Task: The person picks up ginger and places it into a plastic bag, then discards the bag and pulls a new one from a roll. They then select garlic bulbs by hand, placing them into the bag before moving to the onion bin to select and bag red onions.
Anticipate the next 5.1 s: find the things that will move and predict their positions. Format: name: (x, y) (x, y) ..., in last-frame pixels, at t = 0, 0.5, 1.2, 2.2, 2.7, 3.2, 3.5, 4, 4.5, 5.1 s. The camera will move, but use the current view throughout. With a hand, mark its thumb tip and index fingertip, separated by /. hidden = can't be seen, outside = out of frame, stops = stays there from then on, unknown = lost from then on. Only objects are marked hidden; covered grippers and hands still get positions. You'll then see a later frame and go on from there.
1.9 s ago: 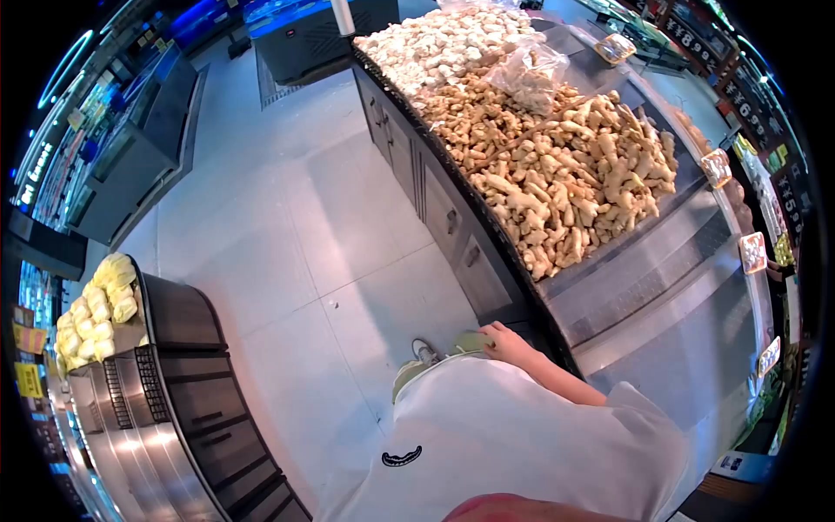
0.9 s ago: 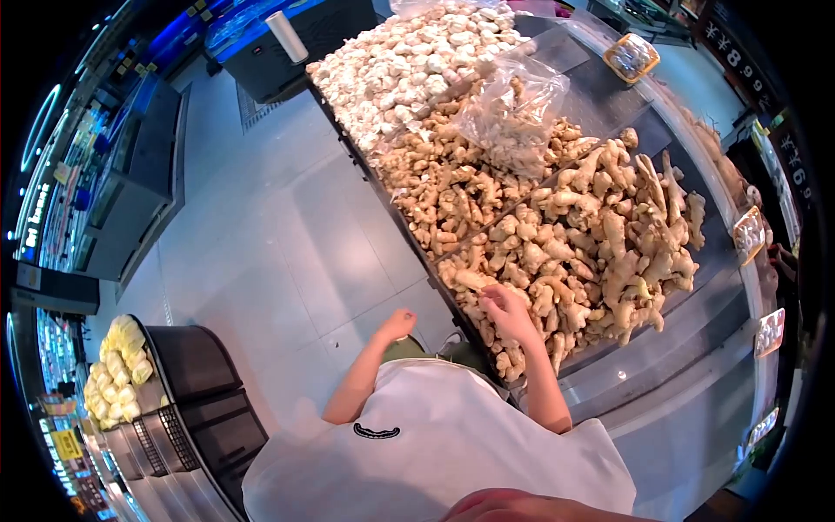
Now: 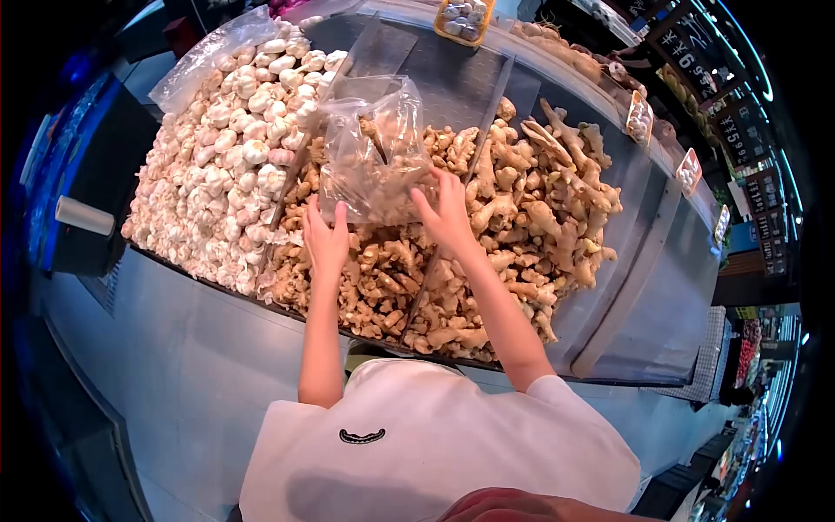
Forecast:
clear plastic produce bag: (374, 150) (375, 149) (391, 166) (374, 179) (376, 181) (374, 179) (409, 145) (391, 130) (381, 138) (387, 122)
bunch of ginger pieces: (378, 180) (376, 180) (395, 182) (373, 202) (376, 191) (369, 187) (411, 167) (389, 148) (385, 151) (389, 143)
small ginger piece: hidden hidden hidden (393, 135) (425, 105) hidden hidden hidden hidden hidden
left hand: (343, 205)/(317, 197) (344, 176)/(336, 175) (337, 173)/(333, 159) (324, 216)/(316, 208) (328, 218)/(318, 210) (335, 203)/(345, 220) (377, 118)/(404, 127) (355, 89)/(360, 98) (335, 179)/(339, 177) (394, 227)/(391, 220)
right hand: (417, 195)/(432, 172) (418, 135)/(416, 140) (452, 141)/(447, 144) (381, 147)/(409, 138) (466, 112)/(453, 113) (370, 252)/(417, 198) (402, 194)/(447, 161) (403, 113)/(430, 85) (414, 91)/(417, 89) (409, 62)/(423, 58)

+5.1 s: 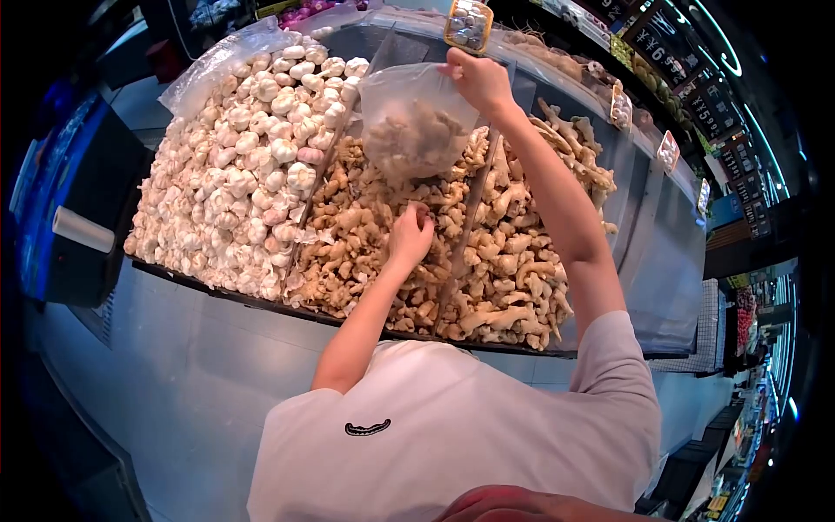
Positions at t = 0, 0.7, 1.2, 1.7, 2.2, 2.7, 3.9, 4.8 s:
clear plastic produce bag: (415, 120) (460, 57) (444, 231) (424, 261) (398, 354) (315, 412) (131, 395) (148, 337)
left hand: (428, 216)/(423, 210) (429, 210)/(420, 219) (357, 449)/(362, 447) outside outside (266, 424)/(269, 418) (106, 423)/(101, 425) (133, 337)/(136, 335)
right hand: (446, 65)/(456, 62) (589, 20)/(588, 24) (437, 317)/(440, 315) (410, 346)/(413, 346) (383, 421)/(385, 421) (289, 452)/(290, 447) (123, 354)/(127, 359) (148, 321)/(148, 315)

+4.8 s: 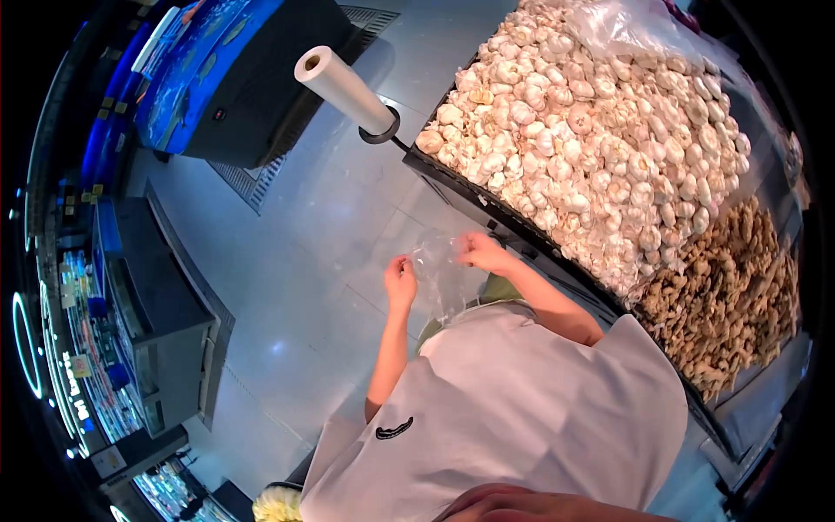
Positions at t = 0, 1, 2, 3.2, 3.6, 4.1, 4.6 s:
clear plastic produce bag: (440, 271) (321, 264) (439, 309) (582, 231) (590, 226) (602, 232) (605, 232)
left hand: (408, 261)/(409, 258) (343, 325)/(343, 321) (412, 322)/(401, 323) (557, 246)/(561, 265) (574, 237)/(576, 255) (595, 232)/(596, 250) (597, 236)/(598, 253)
right hand: (455, 255)/(452, 246) (380, 282)/(375, 280) (468, 279)/(467, 288) (640, 176)/(659, 156) (647, 170)/(658, 165) (683, 161)/(686, 159) (701, 124)/(702, 126)

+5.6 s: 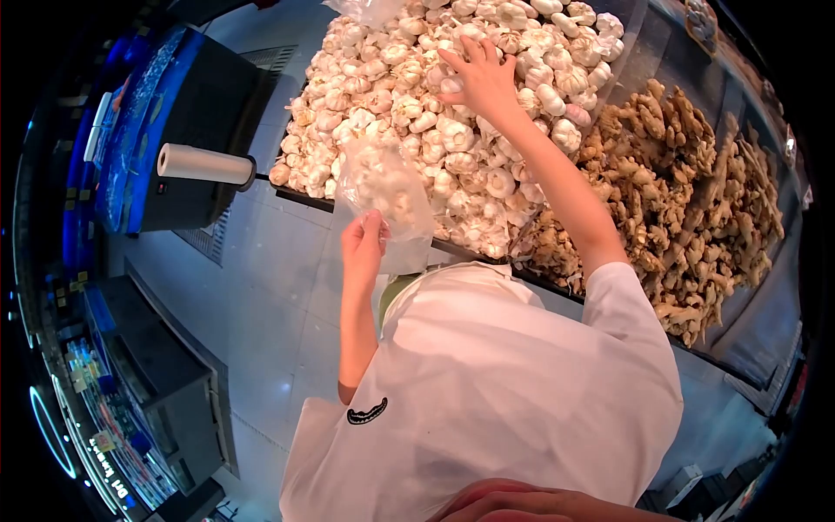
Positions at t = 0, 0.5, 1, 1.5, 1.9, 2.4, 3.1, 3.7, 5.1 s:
clear plastic produce bag: (384, 202) (375, 205) (376, 206) (383, 206) (381, 202) (384, 200) (390, 195) (385, 192) (681, 232)
handful of garlic bulbs: hidden hidden (457, 73) (454, 68) (451, 66) (507, 36) (498, 61) (451, 125) (703, 222)
left hand: (374, 211)/(385, 228) (367, 217)/(377, 233) (374, 215)/(384, 231) (382, 215)/(391, 233) (376, 219)/(387, 236) (383, 216)/(393, 233) (388, 207)/(396, 223) (387, 209)/(396, 223) (554, 323)/(565, 309)
right hand: (444, 91)/(443, 52) (449, 93)/(449, 53) (449, 92)/(445, 56) (445, 98)/(439, 66) (434, 83)/(446, 56) (550, 30)/(500, 26) (510, 49)/(491, 52) (466, 91)/(442, 119) (727, 243)/(717, 228)

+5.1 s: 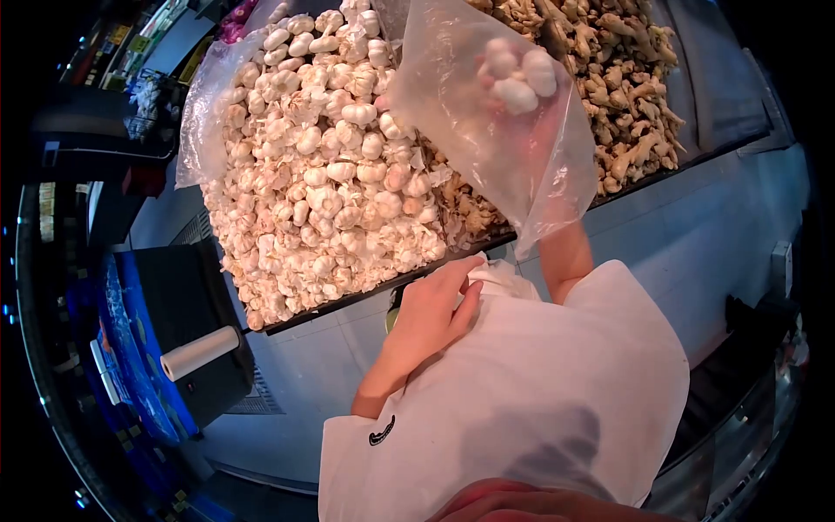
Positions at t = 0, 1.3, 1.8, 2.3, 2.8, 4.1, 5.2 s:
clear plastic produce bag: (496, 111) (422, 44) stops
left hand: (478, 286)/(479, 266) (415, 274)/(418, 252) (403, 278)/(405, 269) (376, 334)/(381, 331) (340, 368)/(345, 364) (257, 443)/(257, 438) (189, 331)/(189, 329)
right hand: (558, 63)/(529, 65) (454, 123)/(456, 119) (408, 288)/(403, 278) (381, 327)/(382, 324) (339, 366)/(345, 362) (251, 437)/(255, 435) (191, 323)/(195, 326)

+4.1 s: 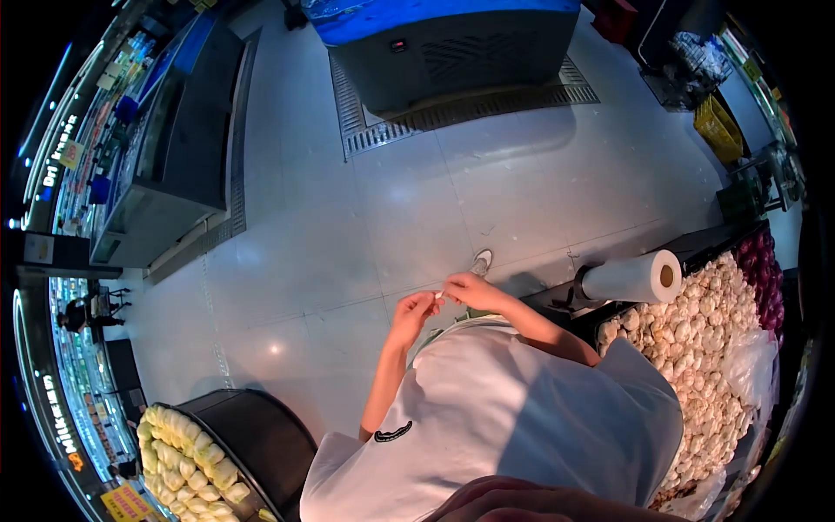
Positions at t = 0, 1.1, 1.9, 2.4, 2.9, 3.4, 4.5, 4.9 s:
large clear plastic bag: (753, 368) (753, 368) (753, 368) (753, 368) (753, 368) (765, 320) (686, 167) (655, 103)
left hand: (432, 296)/(440, 295) (614, 205)/(615, 203) (700, 175)/(702, 176) (704, 190)/(705, 189) (733, 227)/(734, 226) (760, 246)/(759, 246) (687, 138)/(684, 142) (657, 105)/(654, 110)
right hand: (444, 288)/(449, 297) (621, 211)/(612, 210) (696, 186)/(693, 186) (703, 202)/(696, 206) (769, 297)/(772, 313) (773, 279)/(772, 288) (664, 122)/(663, 123) (637, 72)/(634, 72)

